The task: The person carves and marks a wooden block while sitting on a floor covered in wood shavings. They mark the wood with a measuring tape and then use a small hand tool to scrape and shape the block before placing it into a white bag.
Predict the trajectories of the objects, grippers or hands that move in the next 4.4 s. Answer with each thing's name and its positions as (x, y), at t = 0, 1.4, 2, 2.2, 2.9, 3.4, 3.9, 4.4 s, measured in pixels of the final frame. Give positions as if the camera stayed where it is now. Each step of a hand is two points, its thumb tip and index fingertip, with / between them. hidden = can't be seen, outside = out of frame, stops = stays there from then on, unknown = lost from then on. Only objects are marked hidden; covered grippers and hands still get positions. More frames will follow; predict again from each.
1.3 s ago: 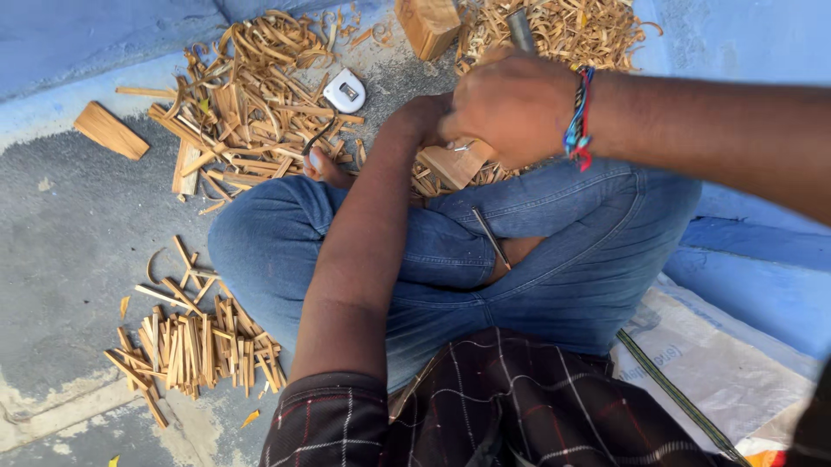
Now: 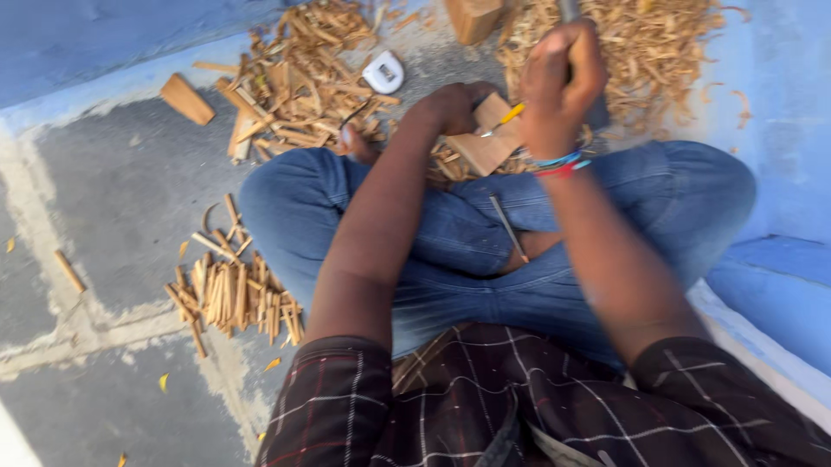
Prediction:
wooden block with a protruding screw: (486, 135) (457, 145) (463, 154) (465, 157) (477, 146) (473, 156) (476, 154) (489, 133)
yellow and green screwdriver: (517, 110) (553, 218) (529, 247) (548, 233) (547, 225) stops
left hand: (476, 133)/(496, 90) (459, 161)/(440, 120) (530, 240)/(539, 169) (485, 157)/(495, 101) (475, 152)/(483, 94) (496, 148)/(491, 114) (495, 148)/(491, 111) (501, 141)/(492, 102)
right hand: (555, 35)/(544, 56) (588, 254)/(568, 220) (558, 278)/(545, 250) (570, 267)/(566, 237) (566, 255)/(562, 228) stops

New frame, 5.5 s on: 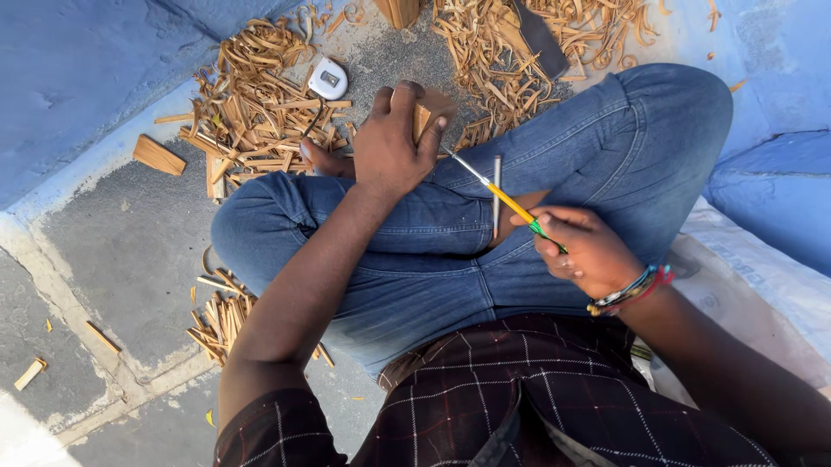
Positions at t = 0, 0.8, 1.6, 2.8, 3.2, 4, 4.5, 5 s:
wooden block with a protruding screw: (427, 119) (420, 117) (411, 120) (398, 113) (400, 115) (406, 104) stops
yellow and green screwdriver: (513, 205) (515, 191) (500, 188) (490, 180) (498, 168) (497, 177) (496, 168) (499, 157)
left hand: (440, 120)/(416, 90) (433, 113)/(411, 87) (427, 110)/(405, 84) (417, 106)/(393, 86) (417, 103)/(391, 84) (418, 102)/(395, 78) (413, 96)/(388, 75) (414, 93)/(390, 76)
right hand: (533, 219)/(515, 217) (524, 220)/(523, 201) (525, 200)/(511, 185) (511, 205)/(499, 184) (529, 184)/(521, 164) (514, 174)/(508, 184) (518, 182)/(511, 178) (529, 166)/(524, 149)

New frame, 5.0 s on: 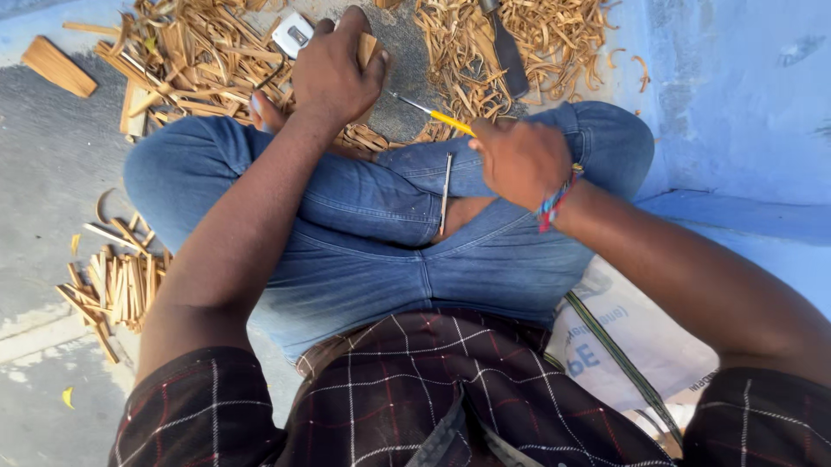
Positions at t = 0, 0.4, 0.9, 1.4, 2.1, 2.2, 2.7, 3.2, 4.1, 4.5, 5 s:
wooden block with a protruding screw: (366, 67) (365, 76) (359, 55) (359, 1) outside outside outside outside outside outside (379, 22)
yellow and green screwdriver: (456, 125) (455, 124) (457, 123) (452, 92) (446, 47) stops
long wooden block with a stamped mark: outside outside outside outside outside outside outside outside outside (353, 4) outside
left hand: (381, 58)/(361, 34) (379, 55)/(357, 33) (370, 42)/(348, 25) outside outside (398, 0)/outside (386, 23)/outside (394, 12)/outside outside (347, 11)/(338, 9) (359, 16)/(341, 2)
right hand: (477, 148)/(475, 132) (472, 151)/(475, 132) (477, 135)/(473, 159) outside outside outside outside outside outside outside (417, 5)/(412, 15)

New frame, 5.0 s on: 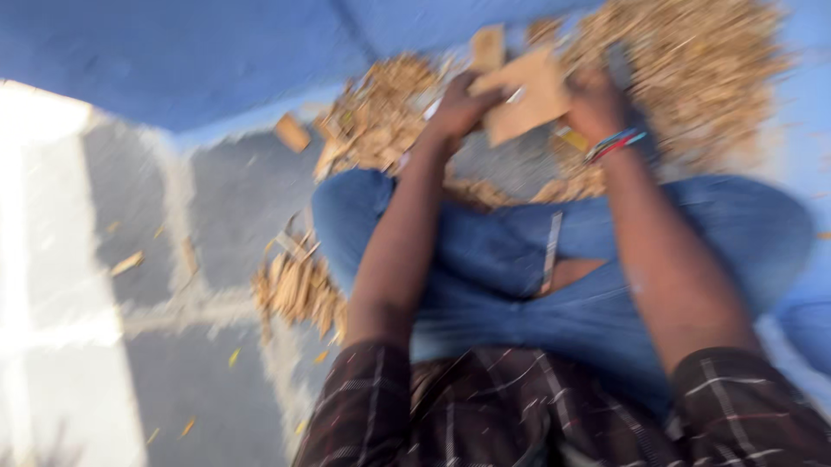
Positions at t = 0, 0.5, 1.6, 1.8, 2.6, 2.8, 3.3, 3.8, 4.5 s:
wooden block with a protruding screw: (522, 97) (498, 118) (514, 121) stops
yellow and green screwdriver: (574, 139) (581, 132) (551, 173) (558, 167) (562, 161) (564, 164) (563, 167) (560, 178) (553, 181)
left hand: (505, 93)/(491, 79) (498, 126)/(474, 95) (523, 127)/(498, 95) (523, 126)/(497, 96) (523, 129)/(497, 92) (522, 130)/(499, 101) stops
right hand: (561, 84)/(555, 91) (590, 138)/(593, 129) (583, 207)/(576, 183) (594, 204)/(586, 177) (600, 199)/(592, 174) (601, 199)/(593, 175) (592, 202)/(583, 177) (584, 208)/(573, 189) (581, 197)/(570, 207)

